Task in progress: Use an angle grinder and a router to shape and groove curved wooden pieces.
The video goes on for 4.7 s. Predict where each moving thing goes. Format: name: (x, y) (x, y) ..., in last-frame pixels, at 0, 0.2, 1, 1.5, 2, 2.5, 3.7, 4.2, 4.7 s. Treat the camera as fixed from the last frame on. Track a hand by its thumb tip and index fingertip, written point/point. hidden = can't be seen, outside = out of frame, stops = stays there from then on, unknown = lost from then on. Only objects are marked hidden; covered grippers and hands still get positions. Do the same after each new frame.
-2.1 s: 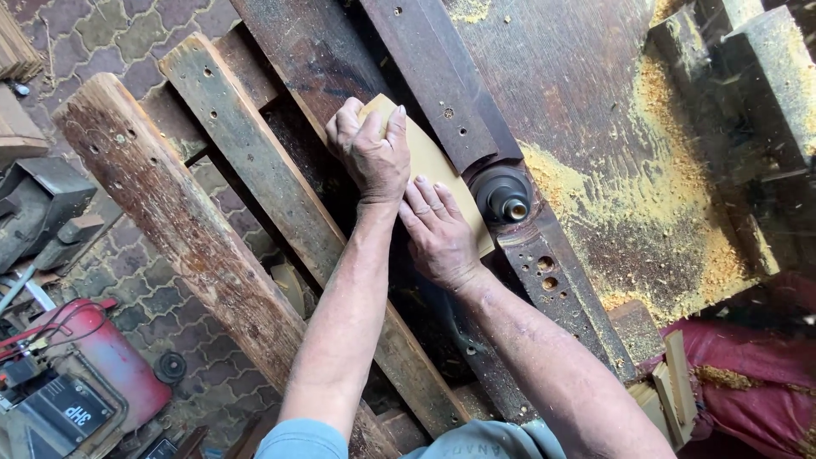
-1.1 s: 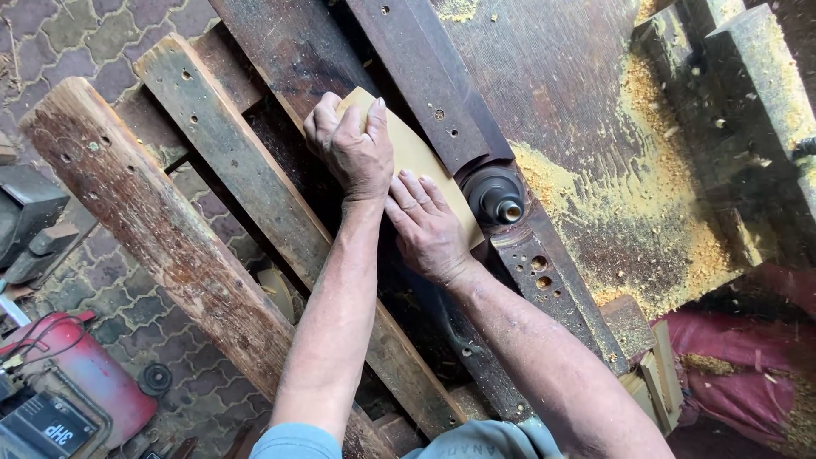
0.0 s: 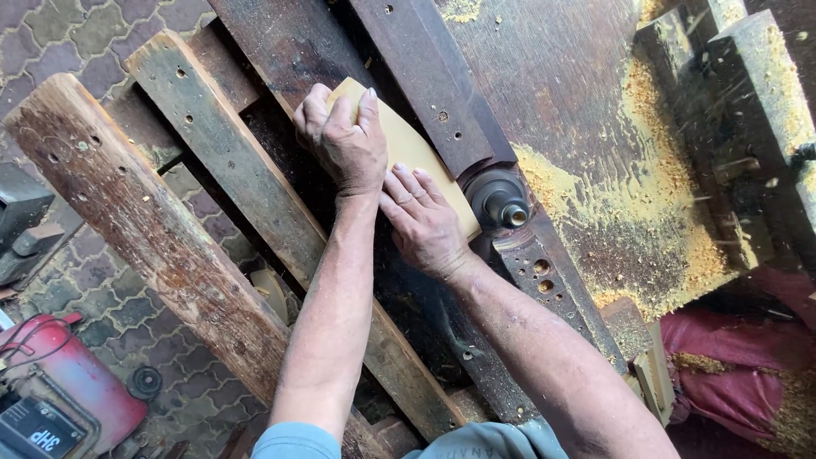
curved pale wooden piece: (404, 153) (404, 150) (397, 143) (359, 148) (402, 341) outside (492, 361) (495, 441) outside
left hand: (375, 94)/(362, 101) (371, 91)/(358, 97) (359, 81)/(347, 85) (337, 103)/(292, 95) (382, 313)/(397, 295) outside/(483, 436) (454, 351)/(471, 333) (451, 424)/(485, 400) outside/(484, 454)
right hand: (401, 223)/(376, 187) (401, 220)/(376, 185) (395, 216)/(368, 179) (326, 223)/(321, 198) (528, 429)/(511, 411) (585, 410)/(576, 391) (582, 398)/(574, 380) (572, 451)/(562, 431) outside

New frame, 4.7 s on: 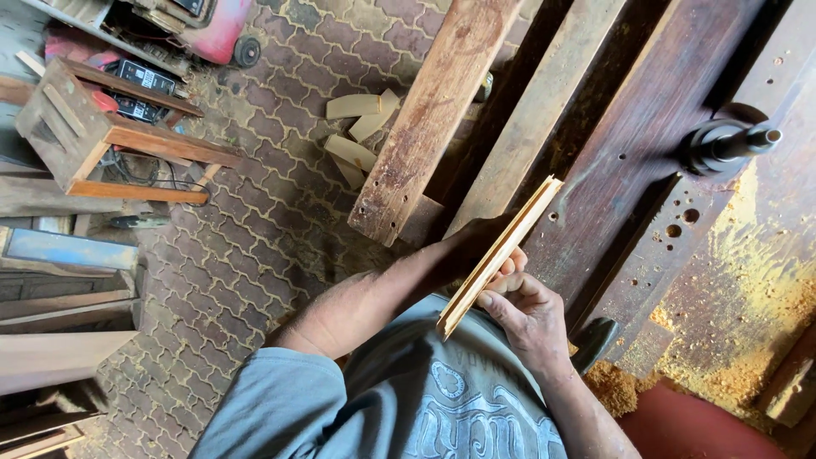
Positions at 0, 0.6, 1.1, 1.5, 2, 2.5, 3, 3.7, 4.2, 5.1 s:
curved pale wooden piece: (500, 256) (465, 227) (427, 249) (425, 259) (435, 263) (452, 224) (418, 208) (337, 156) (345, 187) (254, 118)
left hand: (518, 217)/(530, 231) (473, 165)/(466, 179) (450, 192)/(461, 214) (450, 201)/(459, 221) (471, 220)/(482, 235) (451, 178)/(439, 193) (413, 168)/(432, 190) (345, 121)/(360, 143) (352, 165)/(367, 184) (264, 121)/(298, 122)
right hand: (485, 298)/(486, 294) (448, 279)/(449, 268) (423, 278)/(422, 269) (422, 290)/(417, 275) (414, 304)/(415, 294) (475, 231)/(469, 233) (436, 203)/(432, 208) (344, 151)/(344, 158) (348, 187)/(348, 191) (212, 127)/(227, 126)

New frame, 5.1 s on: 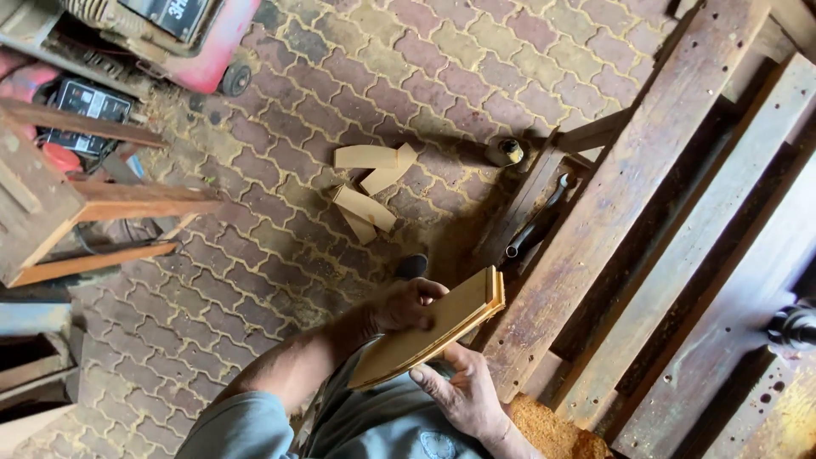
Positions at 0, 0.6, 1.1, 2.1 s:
curved pale wooden piece: (430, 329) (463, 334) (490, 354) (521, 366)
left hand: (435, 326)/(454, 309) (453, 352)/(460, 326) (478, 373)/(474, 329) (505, 368)/(499, 330)
right hand: (415, 373)/(413, 352) (503, 377)/(525, 351) (512, 395)/(535, 375) (535, 404)/(564, 392)

